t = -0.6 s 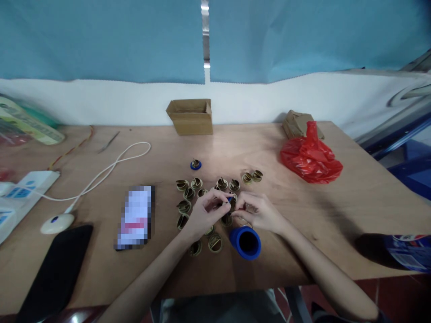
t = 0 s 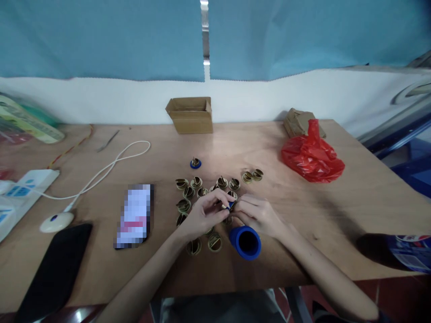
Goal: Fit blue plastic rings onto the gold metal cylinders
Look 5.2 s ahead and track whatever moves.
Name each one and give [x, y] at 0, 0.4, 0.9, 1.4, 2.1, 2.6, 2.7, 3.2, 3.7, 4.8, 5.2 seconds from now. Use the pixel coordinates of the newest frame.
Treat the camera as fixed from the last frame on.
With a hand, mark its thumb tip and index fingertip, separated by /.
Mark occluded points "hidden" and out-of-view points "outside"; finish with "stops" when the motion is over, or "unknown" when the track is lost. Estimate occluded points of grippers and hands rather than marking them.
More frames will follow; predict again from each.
gold cylinder with blue ring: [230, 205] [229, 206] [228, 202] [230, 204] [226, 205] [231, 208] [234, 206] [278, 196] [282, 193] stops
gold metal cylinder: [222, 183] [222, 183] [222, 183] [222, 183] [222, 183] [222, 183] [222, 183] [222, 183] hidden [214, 195] [222, 196]
blue plastic ring: hidden hidden hidden hidden hidden hidden hidden hidden hidden [259, 190] [222, 196]
left hand: [229, 212]/[227, 210] [227, 211]/[224, 207] [224, 205]/[220, 202] [232, 214]/[226, 197] [225, 212]/[230, 192] [236, 216]/[237, 193] [236, 213]/[235, 189] [208, 197]/[213, 193] [227, 182]/[227, 182] [219, 198]/[221, 191] [226, 205]/[225, 191]
right hand: [235, 211]/[235, 220] [236, 210]/[232, 221] [233, 206]/[236, 201] [236, 199]/[243, 200] [228, 214]/[227, 203] [231, 207]/[230, 205] [235, 200]/[234, 202] [280, 192]/[283, 196] [251, 199]/[253, 201] [262, 195]/[253, 181] [221, 206]/[215, 188]

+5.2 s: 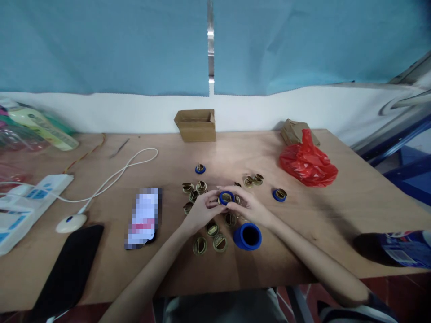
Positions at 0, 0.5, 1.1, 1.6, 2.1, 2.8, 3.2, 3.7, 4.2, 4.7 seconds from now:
gold metal cylinder: [226, 198] [232, 199] [232, 201] [231, 200] [231, 200] [232, 201] [232, 202] stops
right hand: [226, 206]/[220, 190] [229, 209]/[224, 191] [229, 210]/[223, 192] [239, 196]/[235, 190] [238, 198]/[230, 190] [237, 198]/[228, 193] [237, 197]/[227, 194] [236, 201]/[228, 198] [237, 201]/[227, 197] [237, 201]/[226, 195]

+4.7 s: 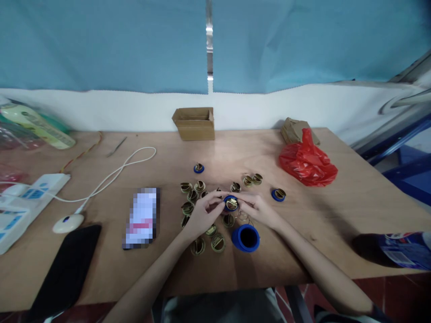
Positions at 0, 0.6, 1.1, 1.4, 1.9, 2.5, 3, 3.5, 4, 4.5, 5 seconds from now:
gold metal cylinder: [231, 205] [230, 207] [227, 202] [228, 203] [229, 200] [229, 198] [222, 199] stops
blue plastic ring: [231, 203] [230, 205] [227, 199] [228, 201] [229, 198] [229, 196] [221, 200] stops
thin wire ring: hidden hidden hidden hidden hidden hidden hidden hidden hidden [242, 201] [247, 193]
left hand: [226, 203]/[229, 195] [227, 202]/[231, 205] [221, 197]/[224, 200] [222, 198]/[225, 200] [227, 206]/[230, 195] [227, 204]/[227, 187] [226, 204]/[224, 190] [225, 204]/[220, 190] stops
right hand: [236, 201]/[225, 195] [235, 203]/[227, 196] [234, 202]/[234, 206] [235, 202]/[230, 205] [236, 199]/[235, 205] [235, 199]/[233, 201] [234, 205]/[226, 197] [246, 202]/[250, 197] [240, 202]/[243, 200] [240, 199]/[243, 201] [248, 189]/[252, 190]

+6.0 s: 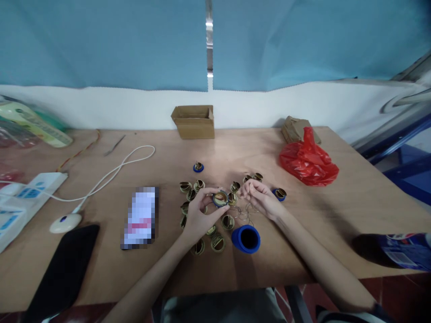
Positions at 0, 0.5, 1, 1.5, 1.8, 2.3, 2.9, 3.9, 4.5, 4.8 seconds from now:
gold metal cylinder: [220, 199] [223, 202] [222, 203] [225, 206] [225, 207] [225, 207] [225, 208] [226, 206] [224, 207] [223, 209]
thin wire ring: [242, 191] [246, 182] [242, 186] [233, 193] [231, 200] [231, 202] hidden hidden hidden hidden
left hand: [227, 206]/[219, 193] [228, 208]/[222, 198] [227, 208]/[221, 195] [229, 212]/[225, 197] [229, 212]/[227, 198] [228, 212]/[228, 200] [226, 212]/[227, 201] [224, 211]/[230, 199] [222, 211]/[231, 200] [220, 211]/[229, 204]
right hand: [248, 185]/[248, 193] [250, 180]/[247, 182] [245, 190]/[241, 184] [239, 193]/[233, 191] [233, 198]/[229, 196] [232, 200]/[231, 197] [229, 204]/[231, 208] [228, 210]/[229, 213] [226, 214]/[227, 214] [226, 214]/[225, 213]

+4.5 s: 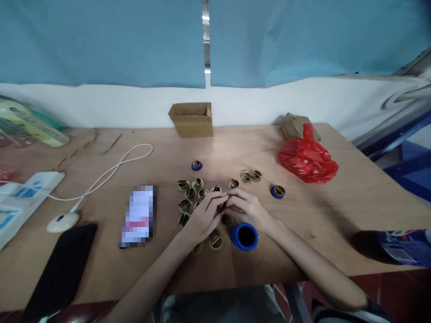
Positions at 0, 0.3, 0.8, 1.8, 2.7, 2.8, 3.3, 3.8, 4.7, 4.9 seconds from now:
gold metal cylinder: [222, 205] [221, 207] [219, 205] [224, 203] [258, 185] [261, 188] [261, 187] stops
blue plastic ring: [220, 206] [219, 207] [217, 207] [226, 198] [258, 188] [260, 190] [261, 189] [264, 188] stops
blue plastic ring: hidden hidden hidden hidden hidden hidden hidden hidden [246, 235] [242, 190]
left hand: [220, 209]/[228, 198] [218, 209]/[227, 202] [218, 205]/[224, 197] [222, 206]/[225, 196] [220, 201]/[222, 192] [221, 203]/[225, 194] [223, 206]/[222, 199] [221, 204]/[221, 199] [225, 206]/[216, 195] [224, 204]/[218, 193]
right hand: [224, 212]/[225, 212] [224, 212]/[223, 212] [226, 209]/[223, 210] [229, 200]/[232, 196] [258, 182]/[264, 187] [262, 184]/[265, 189] [253, 184]/[251, 185] [230, 202]/[230, 194] [258, 263]/[235, 233] [243, 199]/[236, 186]

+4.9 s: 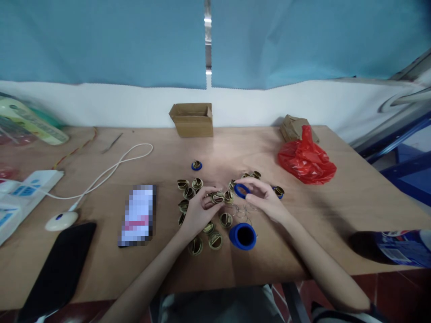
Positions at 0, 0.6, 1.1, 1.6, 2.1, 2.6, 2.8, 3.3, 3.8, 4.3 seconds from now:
gold metal cylinder: [217, 196] [226, 196] [224, 197] [224, 198] [227, 201] [226, 202] [226, 200] stops
blue plastic ring: [242, 190] [226, 197] [224, 197] [224, 197] [227, 200] [226, 201] [226, 200] [227, 198] stops
right hand: [243, 199]/[236, 186] [224, 208]/[221, 190] [226, 206]/[225, 186] [231, 198]/[227, 190] [233, 199]/[228, 193] [231, 200]/[229, 193] [232, 202]/[229, 190] [232, 201]/[231, 191] [231, 200]/[231, 192] [233, 194]/[233, 187]

